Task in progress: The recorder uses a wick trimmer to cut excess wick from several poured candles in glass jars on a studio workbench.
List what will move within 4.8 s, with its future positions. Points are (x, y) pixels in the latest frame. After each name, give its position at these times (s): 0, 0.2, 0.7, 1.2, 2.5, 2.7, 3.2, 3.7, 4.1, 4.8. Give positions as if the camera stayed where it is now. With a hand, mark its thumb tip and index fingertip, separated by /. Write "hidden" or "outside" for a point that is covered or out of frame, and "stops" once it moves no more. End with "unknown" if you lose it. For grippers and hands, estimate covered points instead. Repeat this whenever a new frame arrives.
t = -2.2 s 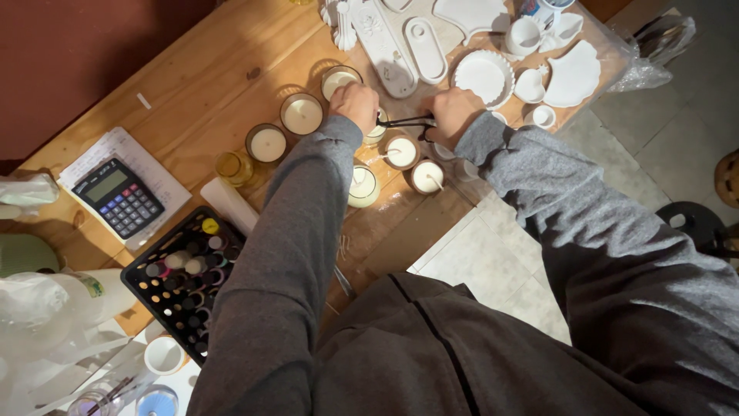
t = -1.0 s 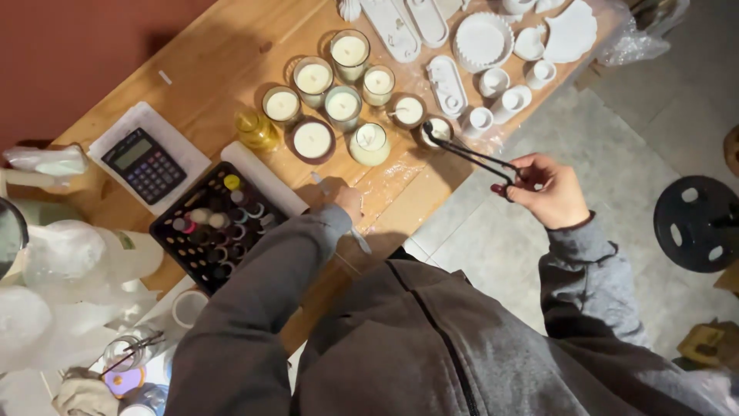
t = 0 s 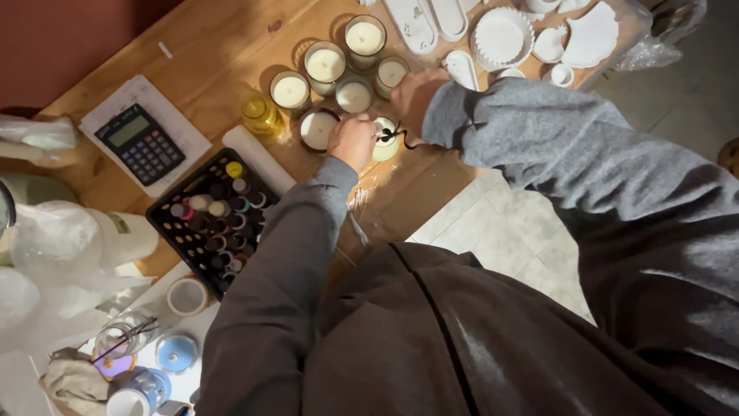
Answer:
black metal wick trimmer: (400, 133) (398, 132) (400, 131) (401, 131) (406, 128) (439, 107) (508, 164) (533, 132) (498, 106) (473, 106)
left hand: (376, 139)/(373, 136) (371, 134)/(372, 127) (369, 132)/(370, 129) (368, 132)/(371, 131) (364, 134)/(370, 133) (354, 144)/(354, 141) (351, 200)/(353, 200) (401, 108)/(403, 110) (408, 96)/(407, 98) (418, 93)/(417, 97)
right hand: (411, 130)/(412, 102) (413, 143)/(425, 115) (418, 146)/(424, 112) (421, 146)/(430, 112) (434, 136)/(434, 110) (476, 125)/(477, 95) (539, 204)/(546, 184) (553, 168)/(570, 150) (527, 129)/(531, 101) (493, 126)/(499, 95)

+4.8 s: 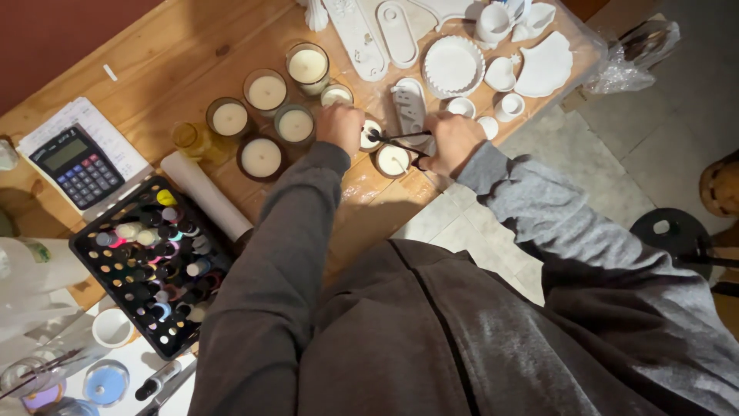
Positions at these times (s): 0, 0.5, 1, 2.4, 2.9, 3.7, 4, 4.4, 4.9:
black metal wick trimmer: (403, 141) (389, 136) (385, 132) (388, 131) (392, 118) (456, 183) (482, 205) (510, 206) (506, 191)
left hand: (359, 122)/(359, 126) (359, 118)/(361, 121) (359, 117)/(364, 118) (361, 117)/(365, 117) (352, 102)/(354, 102) (297, 233)/(295, 230) (308, 227)/(305, 222) (394, 164)/(396, 160) (393, 161)/(396, 160)
right hand: (424, 161)/(428, 131) (413, 161)/(416, 127) (406, 156)/(408, 122) (419, 129)/(418, 124) (423, 142)/(425, 104) (491, 201)/(516, 184) (513, 226)/(538, 208) (521, 230)/(543, 209) (515, 220)/(532, 196)

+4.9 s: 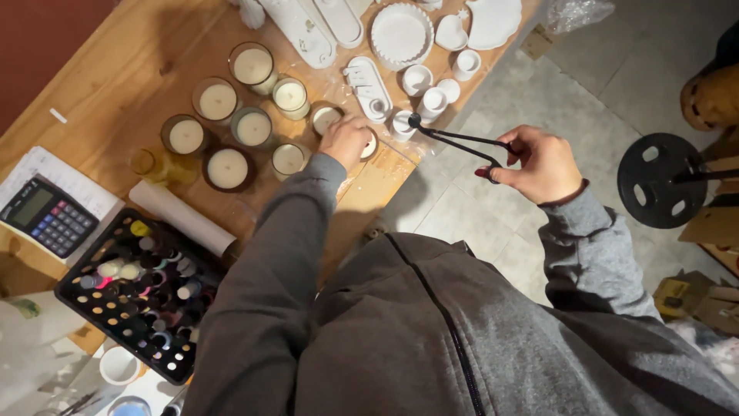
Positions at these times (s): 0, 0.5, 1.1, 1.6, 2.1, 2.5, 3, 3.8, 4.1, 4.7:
black metal wick trimmer: (460, 141) (398, 148) (374, 140) (374, 139) (374, 135) (370, 166) (293, 241) (265, 225) stops
candle in small brown pot: (366, 143) (366, 143) (366, 143) (366, 143) (366, 143) (366, 143) (366, 143) (361, 147) (366, 154) (376, 169)
left hand: (364, 142)/(368, 141) (357, 126)/(365, 122) (361, 126)/(369, 120) (361, 127)/(369, 122) (354, 120)/(363, 116) (272, 199)/(272, 189) (293, 234)/(292, 238) (294, 276)/(293, 273) (304, 212)/(308, 195) (333, 214)/(331, 167)
right hand: (490, 173)/(503, 145) (425, 175)/(435, 142) (408, 165)/(413, 131) (408, 163)/(411, 134) (413, 152)/(416, 120) (445, 172)/(448, 164) (356, 231)/(353, 222) (343, 163)/(374, 124) (354, 178)/(394, 121) (354, 207)/(435, 119)

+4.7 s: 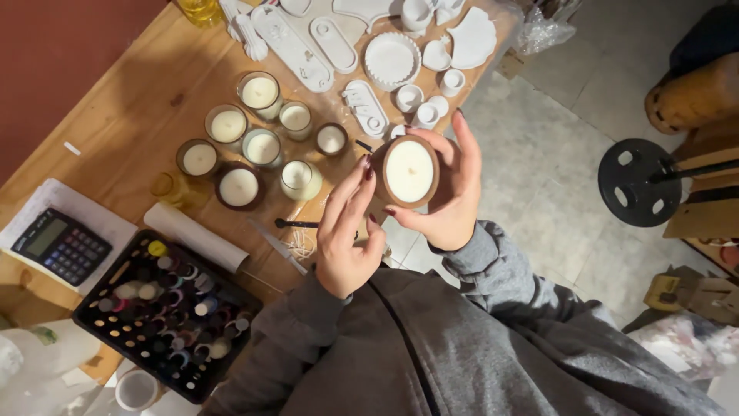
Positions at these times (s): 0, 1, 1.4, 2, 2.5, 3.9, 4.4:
candle in small brown pot: (409, 171) (376, 171) (372, 164) (367, 164) (354, 174) stops
candle in small brown pot: (331, 140) (331, 140) (331, 140) (331, 140) (331, 140) (354, 129) (331, 161)
left hand: (368, 217)/(370, 169) (363, 202)/(357, 182) (354, 188)/(368, 184) (238, 225)/(235, 224) (213, 284)/(213, 280) (238, 272)/(235, 268) (318, 230)/(298, 187)
right hand: (387, 208)/(463, 121) (425, 177)/(422, 129) (429, 166)/(415, 141) (363, 180)/(380, 137) (349, 171)/(358, 126) (388, 116)/(336, 127) (363, 172)/(326, 146)

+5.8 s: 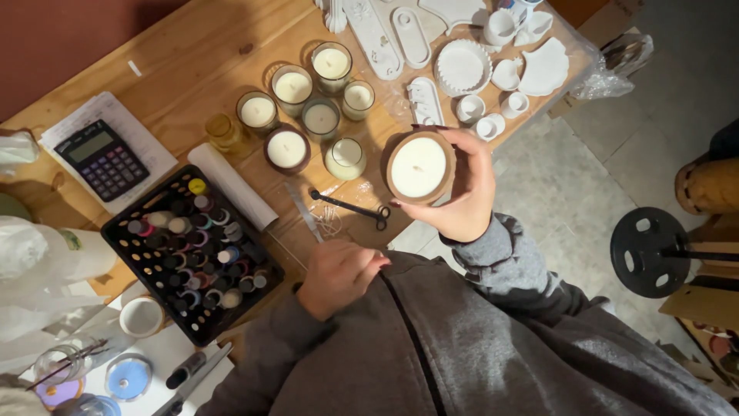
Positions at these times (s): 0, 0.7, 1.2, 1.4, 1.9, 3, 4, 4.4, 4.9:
candle in small brown pot: (419, 168) (379, 128) (370, 132) stops
glass candle with pink Family lettering: (358, 99) (358, 99) (355, 104) (364, 87) (385, 148) (387, 147) (398, 175) (373, 87) (345, 108)
left hand: (389, 264)/(372, 264) (346, 280)/(349, 267) (337, 263)/(338, 250) (324, 217)/(324, 205) (397, 167)/(347, 131) (346, 162)/(427, 171) (349, 172)/(409, 161) (273, 203)/(277, 192) (234, 224)/(247, 230)
right hand: (397, 203)/(443, 136) (379, 146)/(392, 109) (354, 126)/(364, 89) (369, 108)/(380, 71) (425, 144)/(382, 101) (431, 118)/(386, 115) (442, 180)/(386, 116) (371, 109)/(386, 66) (343, 126)/(355, 86)

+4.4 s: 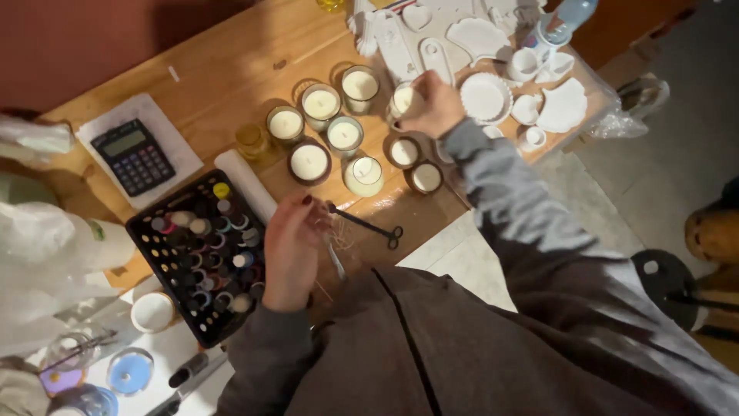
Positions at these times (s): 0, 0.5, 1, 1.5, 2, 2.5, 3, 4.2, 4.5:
glass candle with pink Family lettering: (405, 103) (372, 123) (379, 115) stops
glass candle with black Celebrate lettering: (359, 88) (359, 88) (369, 67) (447, 191) (466, 245) (470, 261) (447, 245) (440, 207) (435, 190)
left hand: (304, 206)/(309, 196) (265, 224)/(278, 231) (322, 182)/(308, 160) (458, 228)/(444, 139) (467, 254)/(485, 193) (467, 276)/(479, 217) (456, 303)/(453, 200) (433, 242)/(448, 196) (443, 236)/(429, 184)
right hand: (399, 124)/(417, 85) (366, 140)/(381, 103) (366, 93)/(377, 41) (434, 239)/(480, 154) (475, 382)/(491, 348) (452, 384)/(497, 274) (495, 310)/(484, 288) (444, 217)/(475, 128) (438, 197)/(469, 112)

